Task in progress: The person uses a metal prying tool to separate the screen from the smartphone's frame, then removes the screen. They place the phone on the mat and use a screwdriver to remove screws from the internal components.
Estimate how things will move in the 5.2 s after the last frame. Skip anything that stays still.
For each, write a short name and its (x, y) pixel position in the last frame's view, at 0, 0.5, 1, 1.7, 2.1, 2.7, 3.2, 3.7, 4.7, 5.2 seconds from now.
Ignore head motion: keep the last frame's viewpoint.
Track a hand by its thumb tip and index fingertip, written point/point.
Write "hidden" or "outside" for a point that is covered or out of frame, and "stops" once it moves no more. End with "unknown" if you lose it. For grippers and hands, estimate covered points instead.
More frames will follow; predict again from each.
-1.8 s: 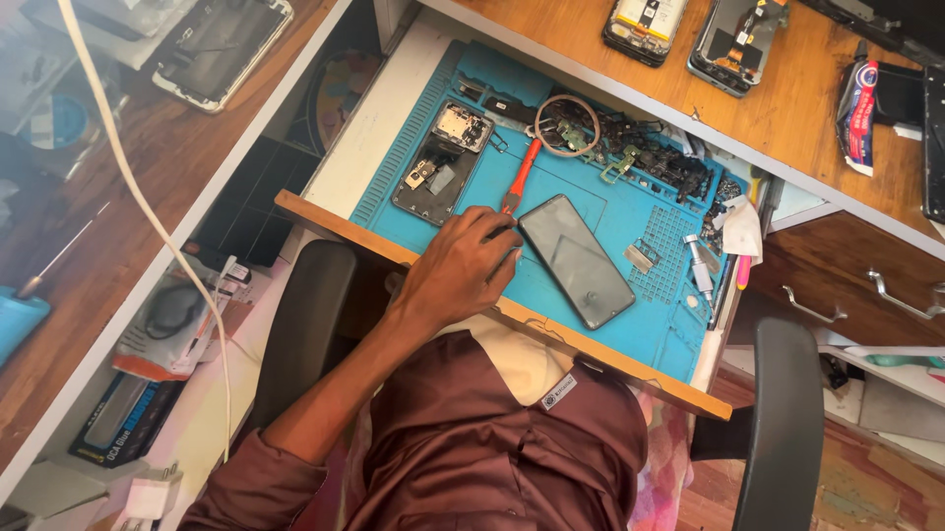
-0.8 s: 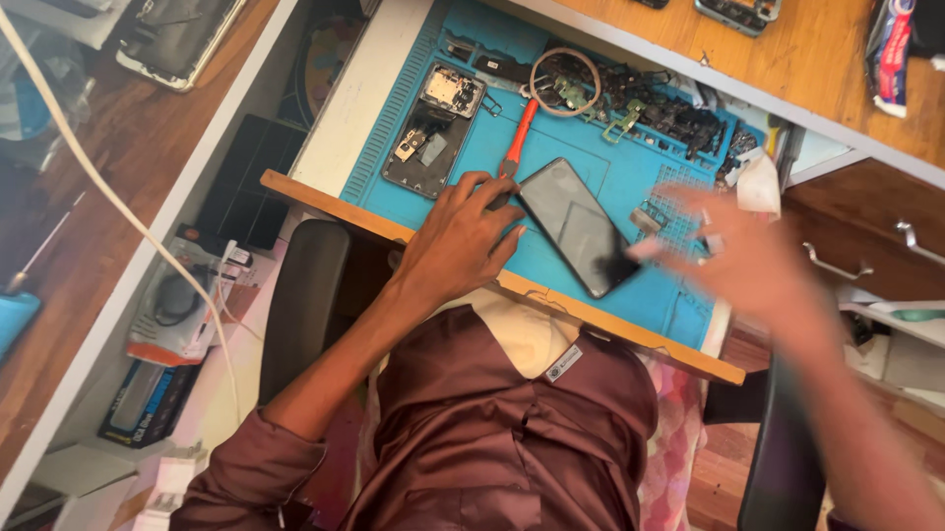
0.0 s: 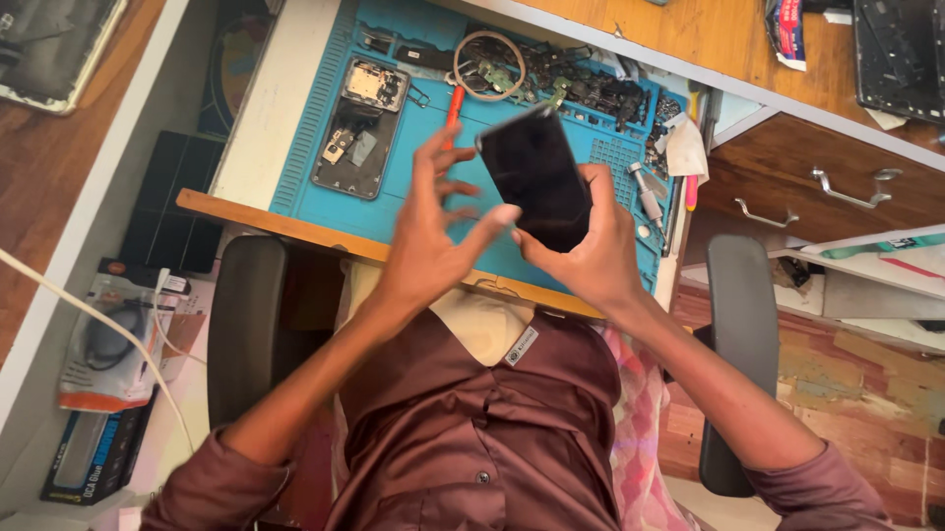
black smartphone: (539, 180) (467, 176) (482, 182) (501, 201) (502, 202) (500, 203) (506, 207) (507, 211) (538, 253) (494, 208)
small flat metal prying tool: (587, 190) (589, 187) (589, 193) (547, 166) (553, 170) (558, 186) (559, 188) (564, 181) (561, 189) (559, 193)
left hand: (510, 219)/(451, 129) (502, 161)/(462, 119) (496, 152)/(480, 121) (517, 180)/(500, 148) (527, 192)/(503, 166) (522, 200)/(493, 178) (530, 217)/(501, 170) (537, 228)/(506, 204) (546, 264)/(548, 241) (517, 213)/(496, 183)
right hand: (517, 236)/(563, 181) (588, 196)/(585, 172) (588, 207)/(579, 184) (555, 179)/(555, 152) (562, 183)/(570, 168) (562, 191)/(571, 177) (569, 192)/(577, 174) (570, 190)/(577, 173) (675, 176)/(668, 155) (571, 197)/(576, 184)

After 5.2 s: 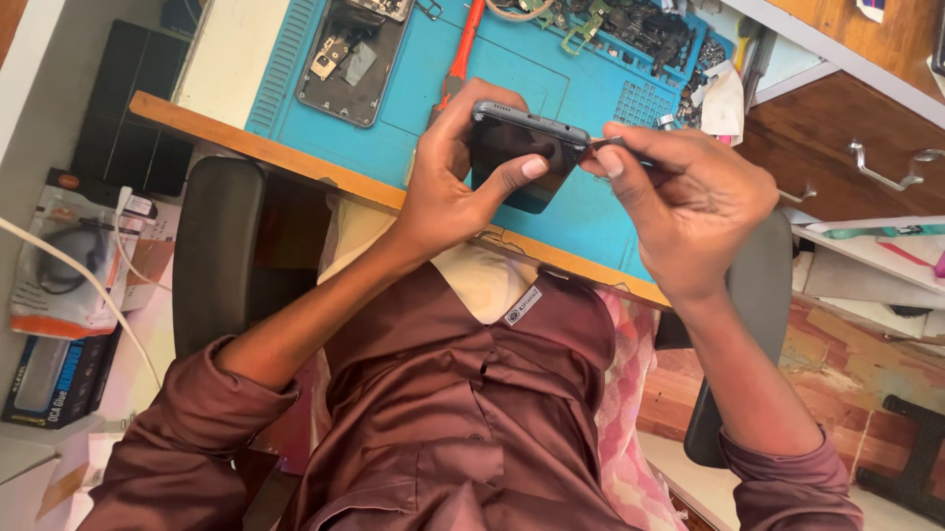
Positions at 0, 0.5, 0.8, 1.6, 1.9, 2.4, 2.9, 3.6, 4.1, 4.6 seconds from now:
black smartphone: (524, 155) (511, 165) (508, 174) (516, 177) (515, 178) (515, 162) (522, 189) (531, 188) (541, 193) (560, 193)
small flat metal prying tool: (600, 145) (572, 176) (568, 180) (574, 172) (576, 169) (586, 160) (578, 187) hidden hidden hidden
left hand: (542, 164)/(521, 124) (559, 202)/(499, 134) (554, 210)/(494, 152) (556, 196)/(502, 159) (555, 197)/(501, 161) (561, 190)/(501, 144) (562, 216)/(508, 169) (572, 216)/(520, 176) (583, 215)/(532, 173) (587, 232)/(572, 156)
right hand: (612, 151)/(620, 135) (583, 182)/(596, 166) (578, 193)/(590, 178) (582, 186)/(591, 172) (589, 181)/(597, 169) (600, 160)/(606, 136) (594, 189)/(604, 167) (596, 207)/(578, 182) (601, 201)/(594, 175) (617, 203)/(624, 194)

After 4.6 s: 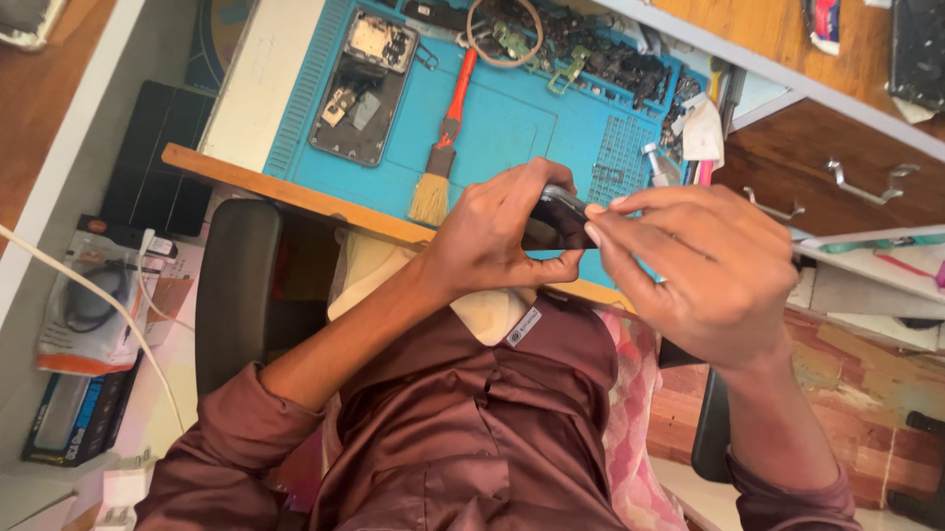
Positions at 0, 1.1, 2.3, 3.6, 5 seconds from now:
black smartphone: (555, 220) (569, 204) (564, 224) (563, 209) (478, 144)
small flat metal prying tool: hidden (593, 173) hidden (617, 205) (565, 194)
left hand: (582, 254)/(563, 186) (588, 242)/(576, 173) (592, 262)/(575, 187) (582, 253)/(556, 142) (499, 121)/(467, 89)
right hand: (604, 226)/(609, 218) (601, 177)/(614, 163) (599, 234)/(598, 205) (668, 171)/(664, 189) (571, 195)/(563, 173)

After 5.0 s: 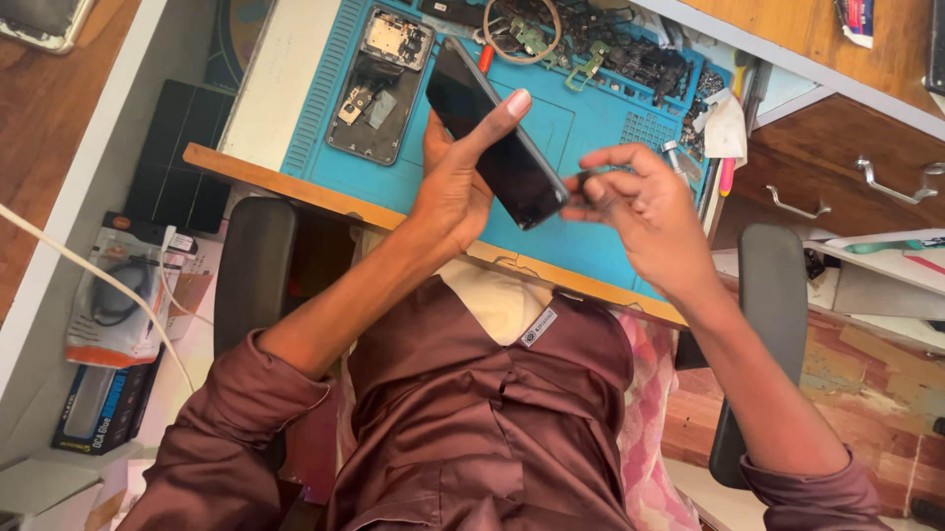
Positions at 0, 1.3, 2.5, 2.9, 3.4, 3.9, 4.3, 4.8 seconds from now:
black smartphone: (495, 134) (487, 134) (470, 146) (466, 144) (462, 134) (470, 131) (475, 133) (467, 136)
small flat metal prying tool: (583, 184) (578, 189) hidden (554, 187) (548, 192) (563, 188) stops
left hand: (515, 110)/(483, 80) (500, 108)/(468, 95) (526, 137)/(446, 109) (527, 134)/(445, 100) (509, 117)/(449, 80) (502, 109)/(452, 77) (517, 117)/(464, 82) (507, 124)/(456, 88)
right hand: (589, 185)/(581, 163) (586, 201)/(598, 182) (567, 208)/(570, 194) (557, 196)/(562, 189) (557, 197)/(558, 180) (572, 185)/(572, 167) (567, 196)/(575, 182) (557, 203)/(566, 195)

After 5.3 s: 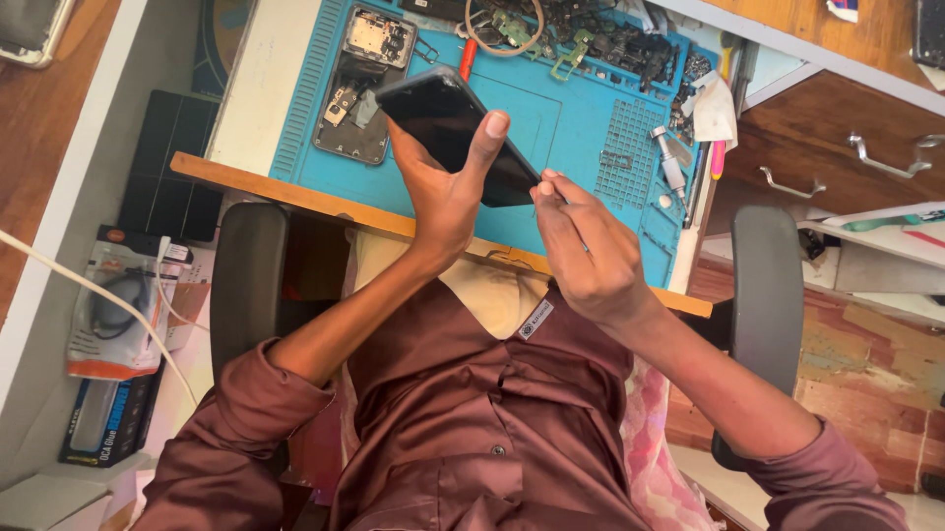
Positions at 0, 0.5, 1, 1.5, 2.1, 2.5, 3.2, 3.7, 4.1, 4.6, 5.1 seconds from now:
black smartphone: (459, 137) (464, 134) (474, 134) (470, 138) (474, 145) (470, 158) (473, 156) (486, 156) (522, 149) (492, 122) (489, 119)
small flat metal prying tool: (541, 185) (539, 187) (541, 174) (541, 176) (539, 184) (525, 199) (532, 185) (537, 175) (567, 176) (551, 178) (542, 178)
left hand: (497, 122)/(445, 88) (467, 103)/(437, 65) (472, 101)/(454, 75) (476, 103)/(457, 81) (503, 112)/(475, 102) (486, 108)/(474, 106) (508, 130)/(478, 112) (516, 121)/(486, 94) (566, 210)/(480, 43) (523, 159)/(438, 34) (513, 165)/(431, 33)
right hand: (541, 196)/(545, 188) (545, 187)/(548, 176) (552, 181)/(558, 165) (549, 185)/(556, 170) (541, 194)/(548, 186) (531, 203)/(540, 196) (531, 189)/(543, 192) (541, 185)/(545, 177) (572, 162)/(570, 149) (552, 196)/(549, 174) (552, 189)/(544, 171)

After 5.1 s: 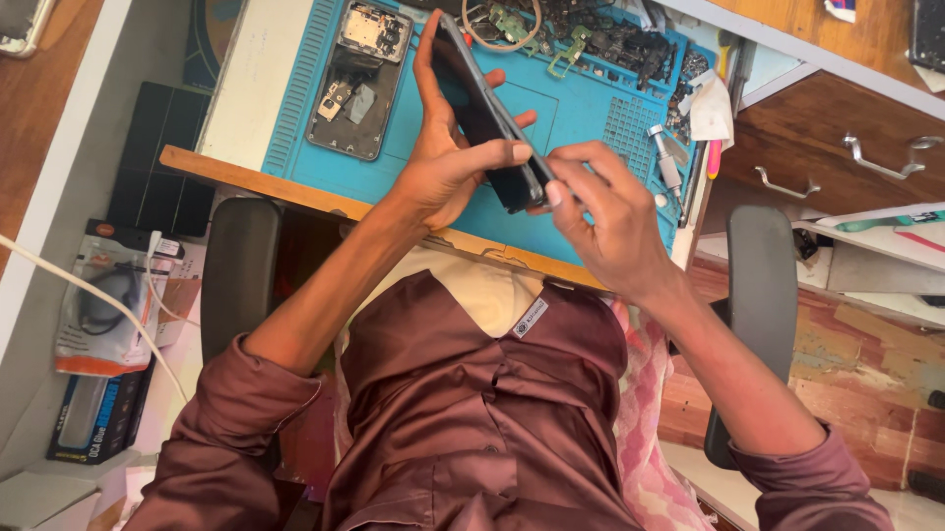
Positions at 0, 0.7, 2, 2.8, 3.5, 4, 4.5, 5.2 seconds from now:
black smartphone: (490, 114) (518, 144) (516, 143) (515, 146) (524, 147) (534, 150) stops
small flat metal prying tool: (543, 174) (577, 162) (558, 146) (565, 152) (572, 158) (599, 137) (589, 138) (585, 138)
left hand: (514, 160)/(433, 27) (561, 201)/(498, 39) (578, 178)/(491, 83) (575, 180)/(500, 87) (570, 198)/(514, 70) (569, 208)/(530, 72) (574, 208)/(539, 76) (574, 213)/(539, 89)
right hand: (553, 185)/(545, 166) (591, 160)/(586, 133) (563, 163)/(569, 145) (555, 164)/(563, 147) (578, 151)/(577, 137) (609, 132)/(611, 116) (598, 139)/(605, 120) (593, 136)/(601, 128)

